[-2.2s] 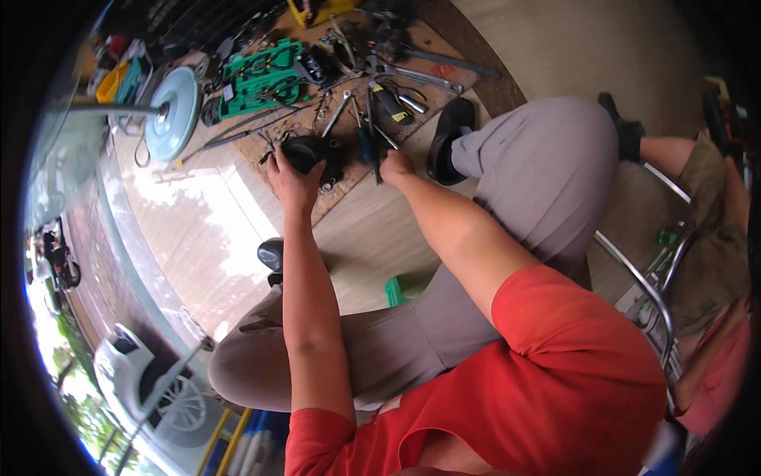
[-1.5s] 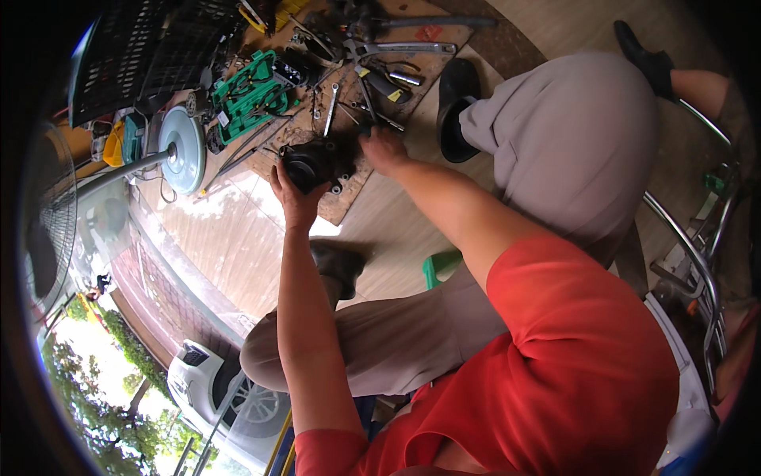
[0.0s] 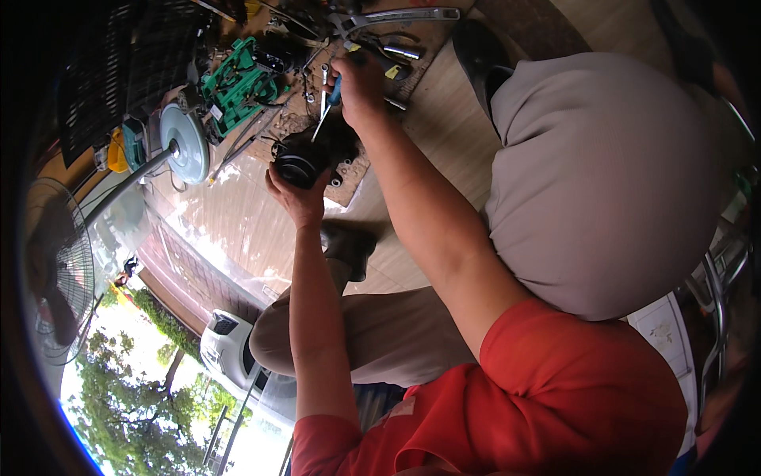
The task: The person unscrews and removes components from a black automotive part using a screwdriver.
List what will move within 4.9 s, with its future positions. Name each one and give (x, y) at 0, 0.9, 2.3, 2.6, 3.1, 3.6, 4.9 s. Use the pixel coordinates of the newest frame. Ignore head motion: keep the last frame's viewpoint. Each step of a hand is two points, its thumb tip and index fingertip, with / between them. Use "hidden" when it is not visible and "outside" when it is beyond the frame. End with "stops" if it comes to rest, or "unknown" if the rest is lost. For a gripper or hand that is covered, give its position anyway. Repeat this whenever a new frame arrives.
blue-handled screwdriver: (331, 102) (328, 109) (335, 111) (337, 110) (330, 112) (334, 114) (343, 112)
right hand: (333, 59)/(339, 60) (334, 62)/(337, 68) (340, 65)/(345, 67) (343, 66)/(347, 68) (328, 63)/(337, 71) (338, 60)/(341, 72) (358, 60)/(359, 77)

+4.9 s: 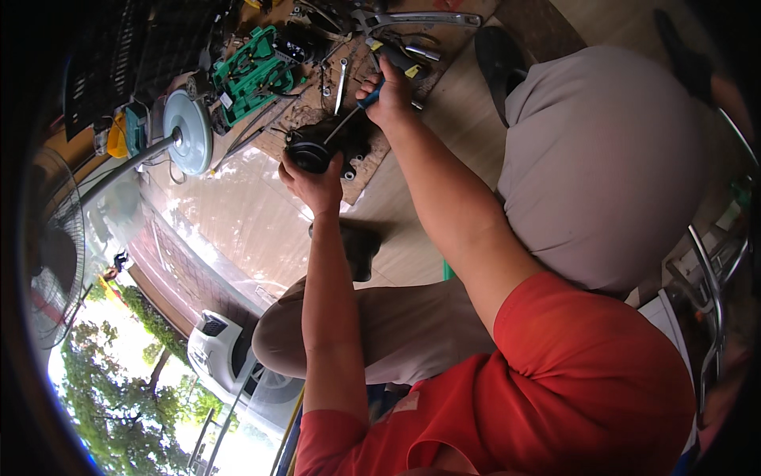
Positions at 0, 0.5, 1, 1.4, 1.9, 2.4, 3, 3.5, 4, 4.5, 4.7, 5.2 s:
blue-handled screwdriver: (363, 105) (348, 101) (379, 66) (334, 125) (335, 122) (339, 112) (338, 116) (203, 202) (233, 165) (235, 193) (236, 187) (240, 188)
left hand: (339, 155)/(281, 152) (334, 167)/(280, 167) (341, 168)/(290, 167) (345, 163)/(296, 161) (348, 150)/(296, 152) (346, 148)/(296, 149) (345, 148)/(295, 149) (343, 152)/(295, 155) (342, 157)/(293, 164) stops
right hand: (383, 55)/(382, 72) (353, 48)/(354, 58) (389, 10)/(392, 21) (316, 144)/(319, 129) (323, 143)/(328, 118) (326, 135)/(334, 108) (326, 136)/(331, 111) (225, 234)/(202, 196) (252, 202)/(226, 157) (257, 227)/(230, 180) (258, 224)/(227, 178) (264, 221)/(235, 178)

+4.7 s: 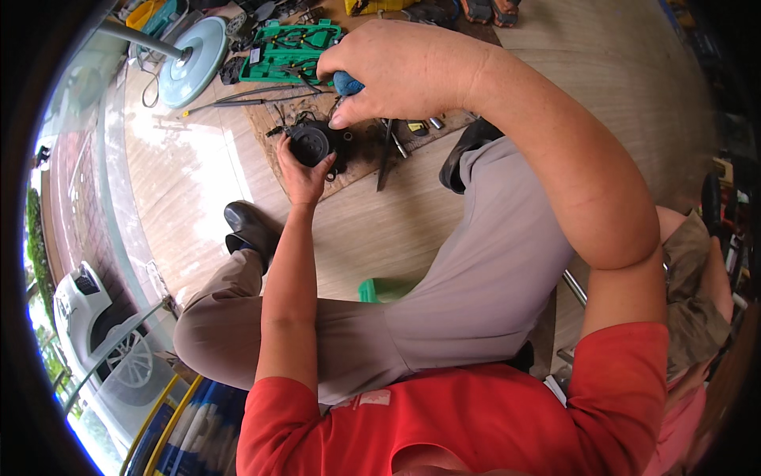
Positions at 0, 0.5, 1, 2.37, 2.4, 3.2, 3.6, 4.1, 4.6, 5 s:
blue-handled screwdriver: (346, 84) (340, 90) (338, 96) (337, 112) stops
right hand: (341, 121)/(334, 76) (339, 126)/(332, 83) (340, 132)/(332, 86) (340, 142)/(330, 103) (339, 142)/(329, 103) (347, 139)/(347, 104) (347, 142)/(346, 107) unknown

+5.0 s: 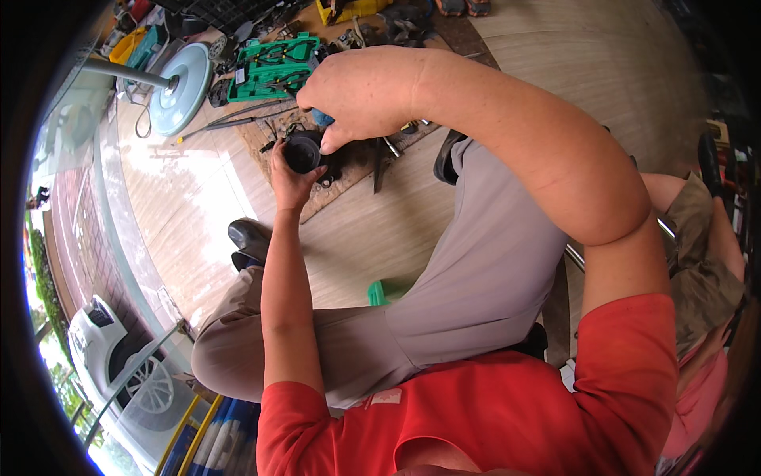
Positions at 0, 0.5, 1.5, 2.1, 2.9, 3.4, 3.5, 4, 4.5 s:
blue-handled screwdriver: (321, 118) (323, 118) (337, 121) (336, 124) (341, 123) (342, 120) (342, 120) (344, 111) (340, 113)
left hand: (323, 168)/(287, 143) (319, 173)/(290, 139) (321, 171)/(287, 139) (327, 157)/(276, 156) stops
right hand: (334, 148)/(332, 115) (334, 149)/(335, 115) (350, 151)/(348, 117) (347, 155)/(341, 122) (349, 152)/(340, 118) (349, 149)/(337, 115) (349, 149)/(340, 115) (353, 139)/(352, 107) (353, 142)/(351, 108)

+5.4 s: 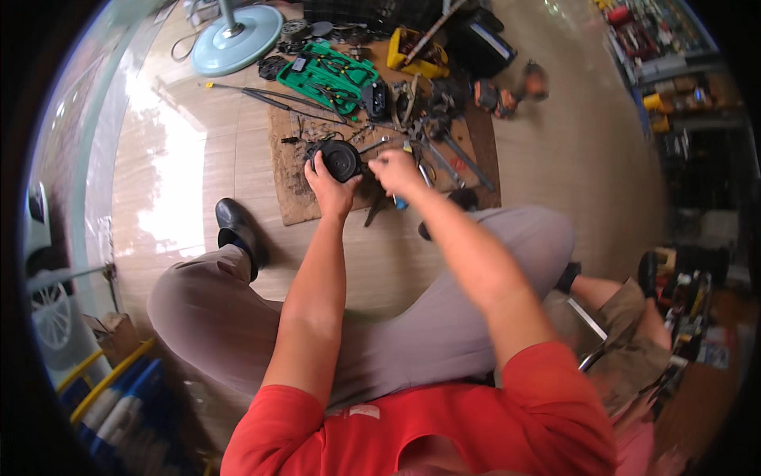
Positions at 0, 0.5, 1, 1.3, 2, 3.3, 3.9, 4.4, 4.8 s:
blue-handled screwdriver: (396, 194) (383, 178) (370, 163) (370, 163) (368, 162) hidden (364, 162) hidden hidden
right hand: (369, 163)/(374, 168) (350, 164)/(368, 166) (356, 162)/(370, 167) (355, 160)/(369, 164) stops

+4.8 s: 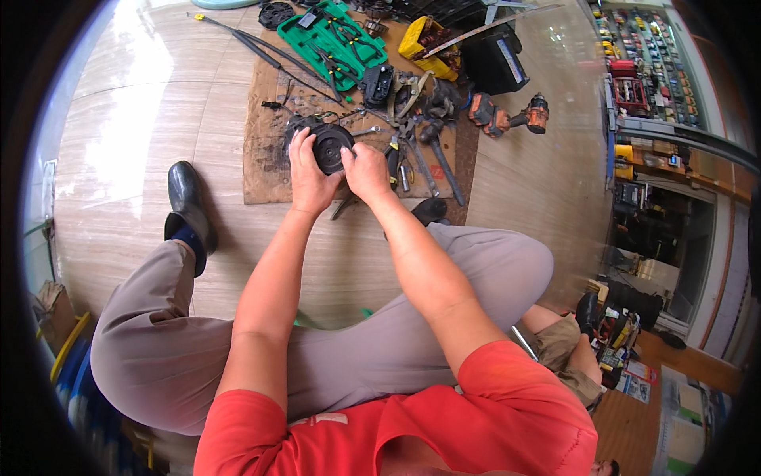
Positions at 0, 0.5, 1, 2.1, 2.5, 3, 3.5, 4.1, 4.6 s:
blue-handled screwdriver: hidden hidden hidden (360, 157) (354, 153) (279, 182) (312, 187) stops
black automotive compressor with pulley: (327, 145) (327, 146) (327, 145) (328, 145) (331, 151) (305, 153) (301, 150) stops
left hand: (340, 168)/(313, 134) (336, 170)/(313, 135) (337, 168)/(314, 134) (341, 172)/(317, 132) (342, 155)/(333, 126) (288, 174)/(294, 176) (313, 173)/(322, 172) (318, 169)/(325, 172) (318, 169)/(324, 173)
right hand: (342, 149)/(354, 158) (344, 146)/(360, 154) (343, 147)/(357, 155) (342, 147)/(358, 145) (391, 91)/(372, 93) (314, 176)/(347, 121) (320, 177)/(339, 118) stops

